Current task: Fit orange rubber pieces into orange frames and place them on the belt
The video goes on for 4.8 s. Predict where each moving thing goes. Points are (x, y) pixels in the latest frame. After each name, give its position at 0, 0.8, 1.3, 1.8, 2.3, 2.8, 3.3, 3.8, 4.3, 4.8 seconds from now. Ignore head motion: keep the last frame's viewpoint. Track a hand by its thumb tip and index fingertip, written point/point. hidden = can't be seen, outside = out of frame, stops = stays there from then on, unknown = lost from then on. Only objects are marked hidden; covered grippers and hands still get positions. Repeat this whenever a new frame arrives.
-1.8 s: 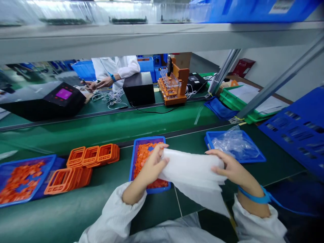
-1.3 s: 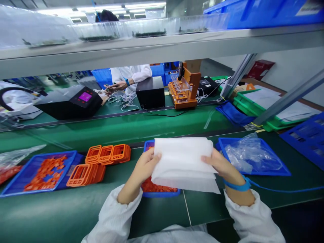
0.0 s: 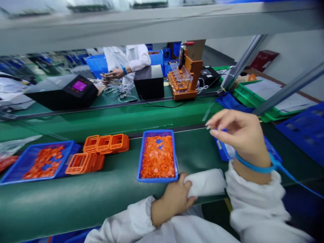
white cloth sheet: (205, 184) (187, 184) hidden hidden hidden hidden hidden hidden hidden hidden
stack of orange plastic frames: (78, 163) (78, 163) (78, 163) (83, 160) (150, 137) (154, 139) (158, 131) (166, 117) (164, 117) (156, 128)
left hand: (195, 200)/(190, 185) (185, 211)/(192, 196) (91, 158)/(67, 152) (90, 160)/(74, 152) (161, 150)/(148, 126) (154, 145)/(159, 129) (162, 152)/(159, 129) (158, 160)/(163, 155) (156, 137)/(158, 138) (148, 126)/(150, 130)
right hand: (208, 132)/(220, 133) (194, 117)/(194, 121) (156, 134)/(160, 139) (154, 136)/(155, 137) (150, 152)/(141, 127) (151, 135)/(143, 131) (156, 134)/(151, 123) (165, 121)/(164, 109) (166, 120)/(168, 112) (153, 141)/(156, 125)

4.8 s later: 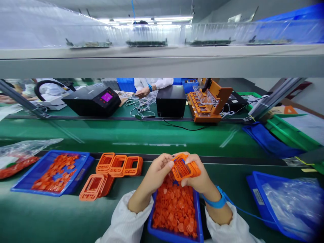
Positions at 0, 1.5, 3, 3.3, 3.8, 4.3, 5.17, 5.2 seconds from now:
stack of orange plastic frames: (185, 167) (209, 170) (195, 166) (189, 176) (186, 178) (190, 174) (184, 175) (184, 175)
right hand: (181, 188)/(186, 164) (222, 196)/(213, 158) (207, 182)/(201, 152) (196, 203)/(195, 162) (186, 209)/(188, 168) (192, 203)/(195, 165) (186, 206)/(188, 166) (186, 206)/(188, 166)

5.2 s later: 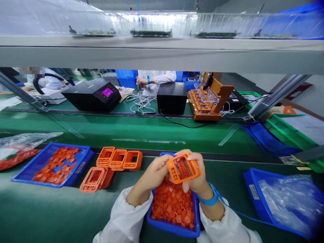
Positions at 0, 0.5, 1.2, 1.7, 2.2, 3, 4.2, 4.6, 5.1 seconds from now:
stack of orange plastic frames: (183, 168) (190, 171) (192, 170) (202, 168) (199, 170) (184, 172) (177, 176) (189, 170) (198, 167)
left hand: (175, 162)/(177, 167) (170, 166)/(180, 163) (173, 173)/(181, 173) unknown
right hand: (185, 197)/(187, 160) (202, 201)/(198, 161) (203, 197)/(205, 160) (215, 197)/(219, 159) (209, 200)/(214, 160) (185, 205)/(196, 167) (172, 205)/(188, 175) (195, 198)/(202, 163) (220, 197)/(221, 160)

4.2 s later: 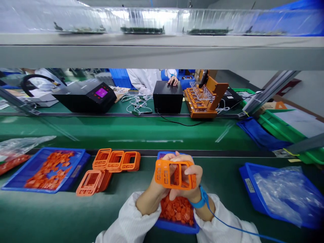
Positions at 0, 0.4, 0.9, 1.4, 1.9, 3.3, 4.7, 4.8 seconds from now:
stack of orange plastic frames: (176, 174) (187, 167) (196, 164) (193, 169) (191, 169) (184, 170) (192, 160) (192, 163)
left hand: (176, 164)/(174, 162) (196, 186)/(187, 160) (179, 182)/(170, 152) (177, 188)/(170, 153) (182, 192)/(173, 154) (171, 181)/(170, 164) (178, 192)/(182, 189) unknown
right hand: (171, 203)/(186, 172) (193, 195)/(200, 160) (218, 192)/(218, 156) (210, 196)/(215, 160) (201, 199)/(207, 159) (200, 196)/(190, 155) (201, 180)/(201, 151) (200, 186)/(202, 157)

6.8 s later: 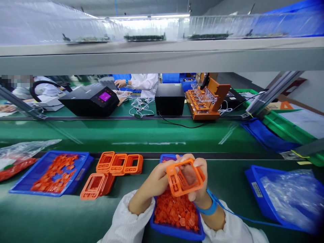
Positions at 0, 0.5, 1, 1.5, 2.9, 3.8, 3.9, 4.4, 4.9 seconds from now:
stack of orange plastic frames: (185, 177) (191, 172) (193, 177) (187, 172) (180, 175) (185, 175) (185, 170) (172, 177) (100, 230)
left hand: (179, 169)/(180, 175) (185, 185)/(185, 161) (187, 196)/(182, 162) (191, 204)/(180, 160) (162, 179)/(173, 161) (167, 174)/(178, 161) (164, 174)/(173, 154) (172, 191)/(172, 182) outside/(102, 227)
right hand: (191, 207)/(194, 167) (196, 195)/(201, 163) (200, 201)/(212, 171) (187, 195)/(199, 169) (183, 205)/(183, 167) (190, 203)/(191, 163) (191, 197)/(191, 159) (168, 203)/(166, 169) (176, 189)/(185, 190)

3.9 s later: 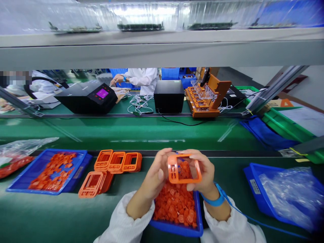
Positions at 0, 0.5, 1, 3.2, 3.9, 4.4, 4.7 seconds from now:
stack of orange plastic frames: (184, 169) (171, 176) (99, 226) outside stops
stack of orange plastic frames: (92, 184) (92, 184) (92, 184) (95, 183) (95, 182) (179, 168) (179, 171)
left hand: (162, 173)/(171, 152) (170, 189)/(170, 180) (99, 239)/(102, 224) (108, 182)/(90, 169) (103, 183)/(89, 170) (182, 183)/(179, 153) (186, 195)/(183, 154)
right hand: (189, 196)/(190, 158) (166, 201)/(165, 168) (174, 188)/(183, 189) (220, 150)/(205, 141) (200, 161)/(192, 157) (177, 180)/(169, 152) (177, 171)/(166, 158)

